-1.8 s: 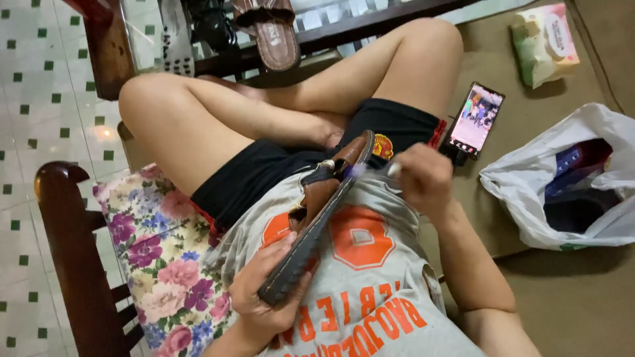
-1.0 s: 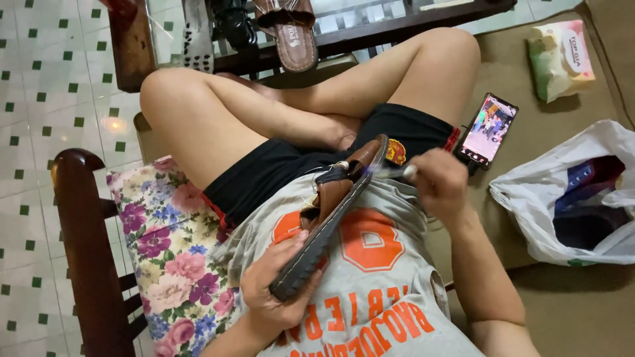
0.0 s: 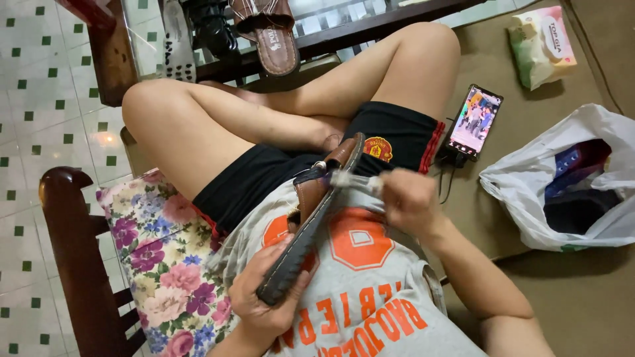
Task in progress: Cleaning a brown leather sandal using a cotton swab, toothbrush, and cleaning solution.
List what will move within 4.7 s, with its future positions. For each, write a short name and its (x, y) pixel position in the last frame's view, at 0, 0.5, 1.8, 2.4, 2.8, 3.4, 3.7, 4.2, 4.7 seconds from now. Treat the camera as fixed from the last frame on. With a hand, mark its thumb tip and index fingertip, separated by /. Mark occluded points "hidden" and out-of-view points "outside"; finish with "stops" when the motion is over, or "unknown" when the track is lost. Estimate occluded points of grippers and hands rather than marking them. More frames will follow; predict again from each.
brown leather sandal wrapped with threads: (316, 216) (314, 216) (317, 217) (309, 219) (301, 220) (306, 221) (309, 217) (318, 214) (313, 215)
blue and white toothbrush: (375, 185) (393, 163) (402, 158) (390, 181) (384, 183) (353, 253) (372, 209) (335, 259) (327, 270)
left hand: (305, 271)/(287, 246) (306, 273)/(286, 245) (305, 273)/(284, 245) (302, 274)/(282, 249) (296, 275)/(277, 250) (298, 286)/(282, 252) (302, 273)/(283, 249) (305, 273)/(291, 246) (298, 290)/(287, 248)
right hand: (396, 188)/(388, 199) (393, 161)/(392, 165) (408, 158)/(403, 159) (395, 181)/(391, 185) (389, 179)/(388, 185) (355, 254)/(355, 246) (386, 208)/(378, 212) (342, 255)/(348, 252) (339, 257)/(344, 261)

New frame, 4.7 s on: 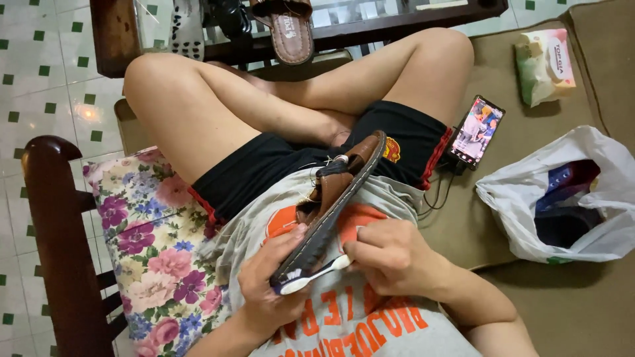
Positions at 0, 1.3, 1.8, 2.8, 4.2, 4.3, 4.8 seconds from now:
blue and white toothbrush: (339, 263) (425, 160) (510, 124) (512, 136) (504, 136) stops
left hand: (313, 280)/(302, 238) (313, 262)/(294, 237) (317, 264)/(299, 237) stops
right hand: (352, 250)/(357, 255) (439, 165)/(428, 162) (506, 132)/(499, 144) (508, 145)/(500, 152) (498, 142)/(492, 157) (501, 141)/(491, 151) (498, 144)/(490, 152)

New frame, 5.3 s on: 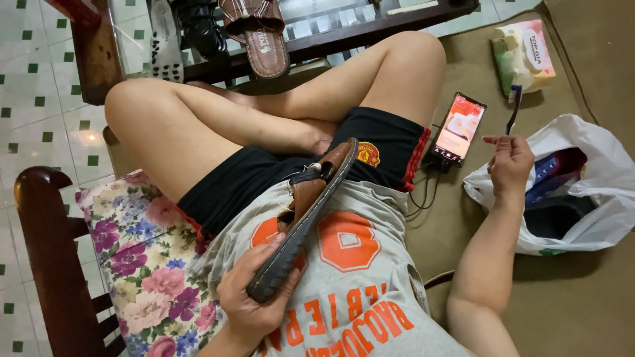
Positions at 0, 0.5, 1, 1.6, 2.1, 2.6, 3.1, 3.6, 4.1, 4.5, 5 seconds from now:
blue and white toothbrush: (509, 127) (469, 132) (504, 129) (429, 218) (358, 228) (451, 150) (480, 125) (406, 206) (433, 169) (480, 124) (465, 171)
right hand: (503, 135)/(495, 146) (468, 140)/(461, 145) (500, 138)/(495, 145) (430, 224)/(425, 219) (363, 228)/(372, 228) (463, 164)/(453, 164) (478, 132)/(482, 125) (427, 211)/(407, 198) (449, 183)/(432, 174) (476, 134)/(478, 145) (474, 178)/(460, 179)

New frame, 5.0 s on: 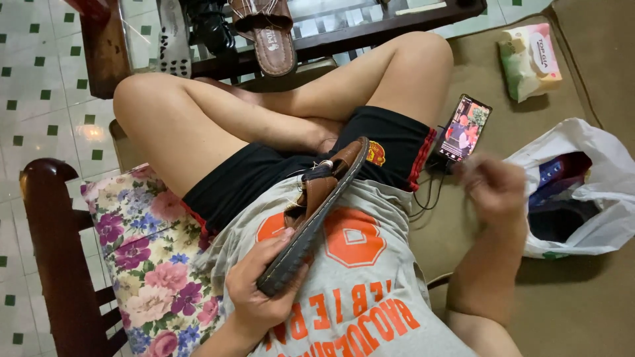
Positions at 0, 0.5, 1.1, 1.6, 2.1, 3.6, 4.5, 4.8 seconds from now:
blue and white toothbrush: (468, 171) (359, 235) (356, 226) (366, 204) (360, 211) (327, 246) (351, 225) (387, 176)
right hand: (476, 178)/(462, 178) (369, 237)/(361, 232) (362, 226)/(369, 226) (372, 204)/(376, 204) (367, 212)/(367, 211) (333, 246)/(338, 239) (357, 226)/(348, 217) (390, 178)/(392, 182)

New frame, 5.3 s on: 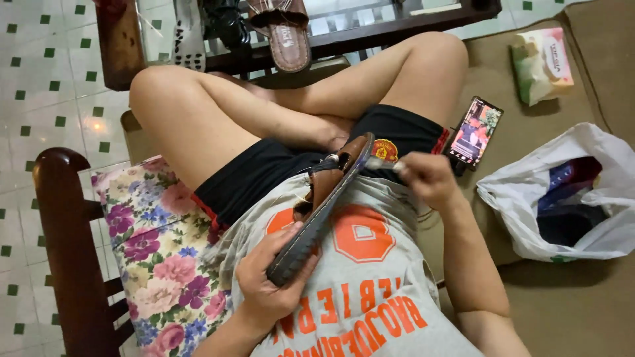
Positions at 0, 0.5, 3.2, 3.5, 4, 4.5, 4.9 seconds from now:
brown leather sandal wrapped with threads: (323, 206) (324, 205) (348, 203) (361, 203) (360, 210) (346, 212) (347, 213)
blue and white toothbrush: (399, 167) (408, 164) (491, 150) hidden hidden (476, 172) (505, 185)
left hand: (314, 256)/(297, 232) (315, 255)/(299, 228) (190, 305)/(191, 295) (359, 234)/(367, 169) (365, 159)/(355, 147) (365, 161)/(331, 157) (356, 158)/(346, 172)
right hand: (400, 170)/(400, 172) (403, 168)/(400, 176) (397, 145)/(382, 146) (403, 151)/(375, 144) (398, 156)/(386, 168) (380, 157)/(363, 148) (385, 160)/(363, 157)

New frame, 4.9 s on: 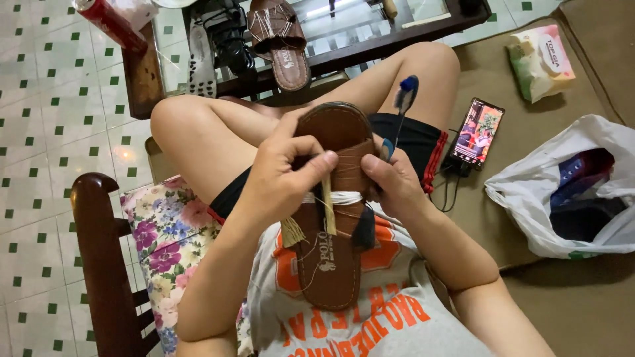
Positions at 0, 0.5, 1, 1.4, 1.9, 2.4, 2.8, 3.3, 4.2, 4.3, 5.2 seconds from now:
brown leather sandal wrapped with threads: (332, 206) (308, 204) (309, 210) (298, 212) (300, 214) (260, 227) (265, 229) (281, 228) (306, 212) stops
blue and white toothbrush: (390, 145) (396, 143) (377, 168) (456, 119) (431, 106) (288, 29) stops
left hand: (335, 155)/(328, 168) (285, 138)/(277, 171) (291, 142)/(288, 167) (277, 147)/(277, 175) (269, 151)/(271, 180) (222, 167)/(223, 200) (248, 193)/(247, 189) (276, 250)/(240, 198) outside (243, 319)/(246, 351) (272, 319)/(255, 327)
right hand: (364, 155)/(346, 155) (403, 149)/(401, 138) (385, 180)/(386, 178) (455, 124)/(466, 125) (430, 123)/(425, 114) (324, 38)/(342, 27) (296, 226)/(277, 141) (320, 218)/(318, 137) (336, 197)/(339, 123) (331, 194)/(336, 123) (337, 205)/(342, 131)

